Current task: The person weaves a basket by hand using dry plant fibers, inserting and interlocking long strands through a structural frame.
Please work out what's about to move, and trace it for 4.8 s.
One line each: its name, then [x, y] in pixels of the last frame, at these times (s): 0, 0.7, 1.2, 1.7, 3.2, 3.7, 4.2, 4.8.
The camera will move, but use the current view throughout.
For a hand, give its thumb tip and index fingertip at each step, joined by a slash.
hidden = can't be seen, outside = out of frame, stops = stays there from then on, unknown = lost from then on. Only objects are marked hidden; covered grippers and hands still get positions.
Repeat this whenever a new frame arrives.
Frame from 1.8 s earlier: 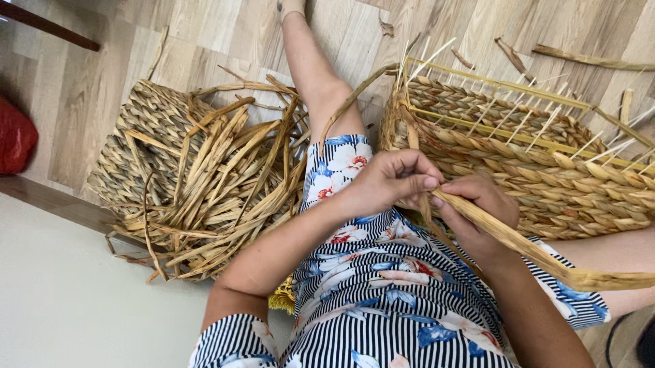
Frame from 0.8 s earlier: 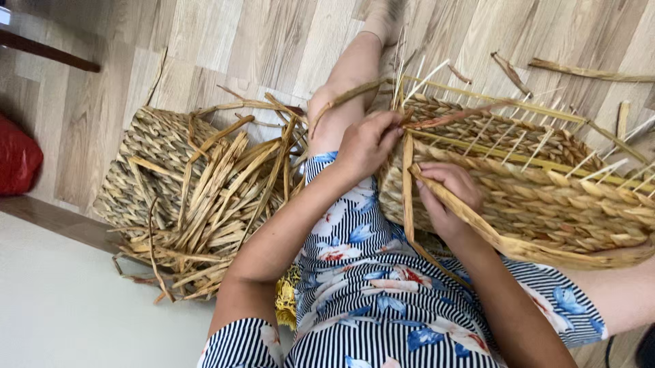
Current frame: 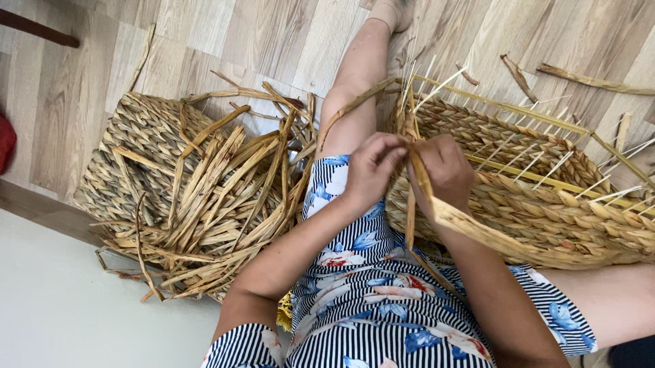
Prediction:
woven basket with yellow frame: [517, 184] [531, 208] [538, 212] [548, 218] [540, 216] [543, 218] [543, 212] [549, 220]
long thick dried fiber strand: [486, 236] [541, 215] [551, 215] [565, 232] [551, 257] [545, 281] [469, 246] [484, 257]
left hand: [401, 152]/[402, 146] [418, 161]/[431, 152] [416, 161]/[422, 157] [426, 166]/[425, 163] [431, 157]/[431, 152] [421, 165]/[428, 162] [434, 155]/[427, 153] [442, 167]/[461, 153]
right hand: [407, 149]/[415, 145] [437, 177]/[451, 157] [417, 187]/[421, 178] [442, 167]/[444, 175] [502, 161]/[501, 157] [427, 186]/[427, 184] [475, 183]/[479, 189] [534, 271]/[538, 273]

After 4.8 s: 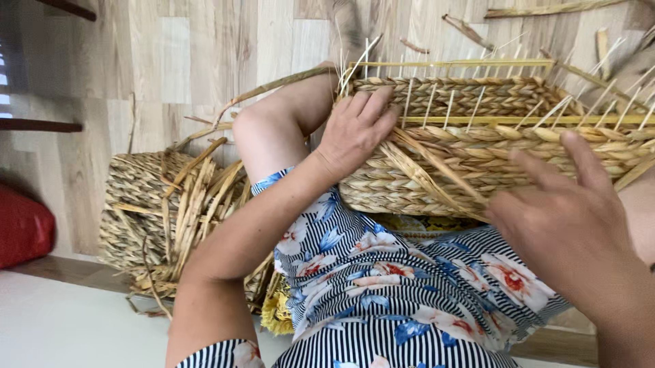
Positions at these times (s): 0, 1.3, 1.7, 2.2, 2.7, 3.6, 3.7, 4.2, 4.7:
long thick dried fiber strand: [450, 202] [531, 121] [528, 143] [539, 106] [557, 145] [557, 164] [557, 173] [568, 179] [568, 179]
left hand: [383, 126]/[395, 106] [387, 121]/[389, 117] [377, 134]/[390, 116] [388, 131]/[391, 122] [391, 115]/[401, 98] [405, 130]/[397, 123] [402, 134]/[394, 126] [402, 130]/[411, 119] [413, 124]/[422, 113]
right hand: [505, 201]/[510, 202] [408, 131]/[418, 136] [406, 118]/[396, 100] [452, 127]/[460, 108] [453, 136]/[464, 131] [427, 124]/[427, 129] [414, 124]/[411, 108] [437, 129]/[442, 117] [449, 146]/[461, 141]

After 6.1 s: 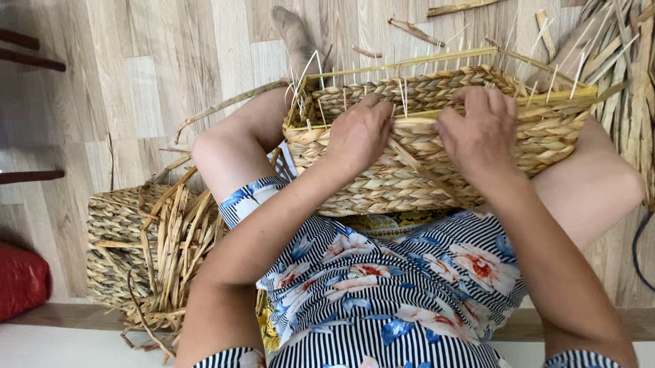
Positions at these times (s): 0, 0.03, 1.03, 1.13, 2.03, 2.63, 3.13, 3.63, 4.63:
woven basket with yellow frame: [438, 139] [440, 138] [437, 134] [438, 131] [443, 130] [420, 148] [439, 138] [442, 139] [402, 163]
long thick dried fiber strand: [532, 107] [532, 110] [531, 132] [537, 134] [498, 113] [454, 131] hidden hidden hidden
long tapered golden fiber strand: hidden hidden hidden hidden hidden hidden [185, 221] [196, 215] [406, 176]
left hand: [389, 120]/[382, 118] [389, 119]/[381, 118] [401, 114]/[394, 116] [397, 123]/[397, 117] [412, 101]/[407, 101] [377, 125]/[372, 111] [210, 212]/[198, 215] [209, 213]/[208, 213] [303, 164]/[305, 157]
right hand: [435, 125]/[445, 119] [435, 125]/[447, 126] [416, 114]/[411, 100] [411, 116]/[408, 100] [545, 113]/[556, 111] [532, 149]/[539, 148] [561, 164]/[563, 170] [577, 137]/[565, 126] [486, 202]/[467, 188]

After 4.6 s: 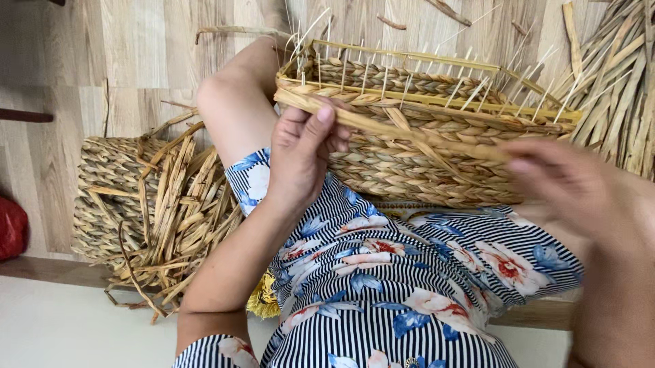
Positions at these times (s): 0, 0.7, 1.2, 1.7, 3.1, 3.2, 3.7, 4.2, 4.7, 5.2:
woven basket with yellow frame: [425, 128] [425, 128] [425, 129] [428, 130] [430, 121] [427, 123] [432, 120] [435, 117] [438, 115] [441, 117]
long tapered golden fiber strand: [430, 139] [533, 159] [532, 153] [523, 150] [530, 173] [536, 176] [542, 184] [543, 183] [536, 183] [545, 178]
left hand: [329, 112]/[330, 106] [411, 147]/[414, 139] [397, 110]/[396, 103] [405, 100]/[402, 94] [420, 107]/[410, 103] [418, 107]/[406, 106] [411, 114]/[410, 113] [405, 105]/[407, 107] [395, 126]/[395, 128] [388, 119]/[392, 122]
right hand: [502, 176]/[485, 162] [433, 152]/[432, 134] [432, 120]/[438, 122] [416, 116]/[422, 114] [410, 147]/[416, 148] [415, 142]/[425, 137] [429, 125]/[436, 121] [411, 127]/[417, 124] [409, 134]/[418, 130] [404, 140]/[414, 134]

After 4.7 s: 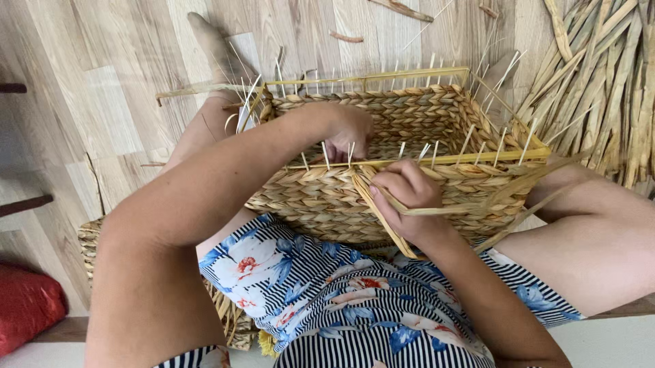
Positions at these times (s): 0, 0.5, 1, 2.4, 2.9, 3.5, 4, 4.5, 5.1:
woven basket with yellow frame: [391, 162] [396, 159] [388, 156] [382, 161] [374, 172] [375, 197] [375, 197] [367, 179] [361, 180]
long tapered golden fiber strand: [517, 221] [529, 211] [451, 246] [451, 246] [451, 246] hidden hidden hidden hidden
pale dried fiber strand: hidden hidden [318, 101] [415, 102] [372, 167] [356, 198] [555, 213] [440, 158] [485, 146]
left hand: [360, 159]/[362, 157] [348, 158]/[355, 155] [282, 59]/[269, 54] [393, 174]/[372, 153] [362, 183]/[357, 169] [348, 230]/[343, 231] [419, 177]/[438, 164] [383, 174]/[390, 160] [381, 153]/[377, 149]
right hand: [366, 184]/[374, 178] [363, 188]/[373, 182] [375, 217]/[387, 193] [465, 183]/[473, 177] [467, 187]/[474, 183] [473, 226]/[476, 222] [529, 175]/[509, 162] [452, 159]/[464, 166] [387, 195]/[389, 198]

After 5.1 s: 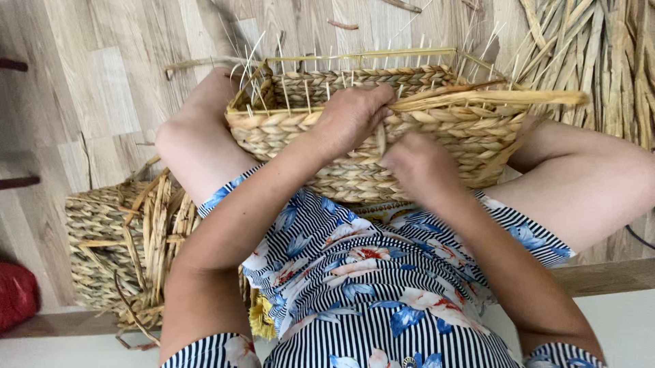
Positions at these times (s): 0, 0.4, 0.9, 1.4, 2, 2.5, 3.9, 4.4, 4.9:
woven basket with yellow frame: [374, 129] [375, 130] [376, 128] [374, 130] [378, 128] [369, 128] [369, 130] [371, 127] [334, 136]
pale dried fiber strand: [486, 98] [463, 100] [490, 120] [465, 123] hidden hidden hidden hidden hidden
left hand: [391, 109]/[388, 105] [389, 110]/[389, 100] [391, 103]/[385, 102] [395, 107]/[387, 108] [401, 111]/[396, 107] [405, 111]/[402, 107] [412, 107]/[408, 104] [416, 111]/[420, 105] [384, 106]/[383, 108]
right hand: [395, 151]/[396, 154] [397, 136]/[396, 131] [418, 122]/[428, 117] [422, 152]/[428, 147] [414, 109]/[410, 114] [454, 112]/[462, 108] [429, 113]/[428, 114] [457, 117]/[466, 91] [424, 123]/[437, 119]

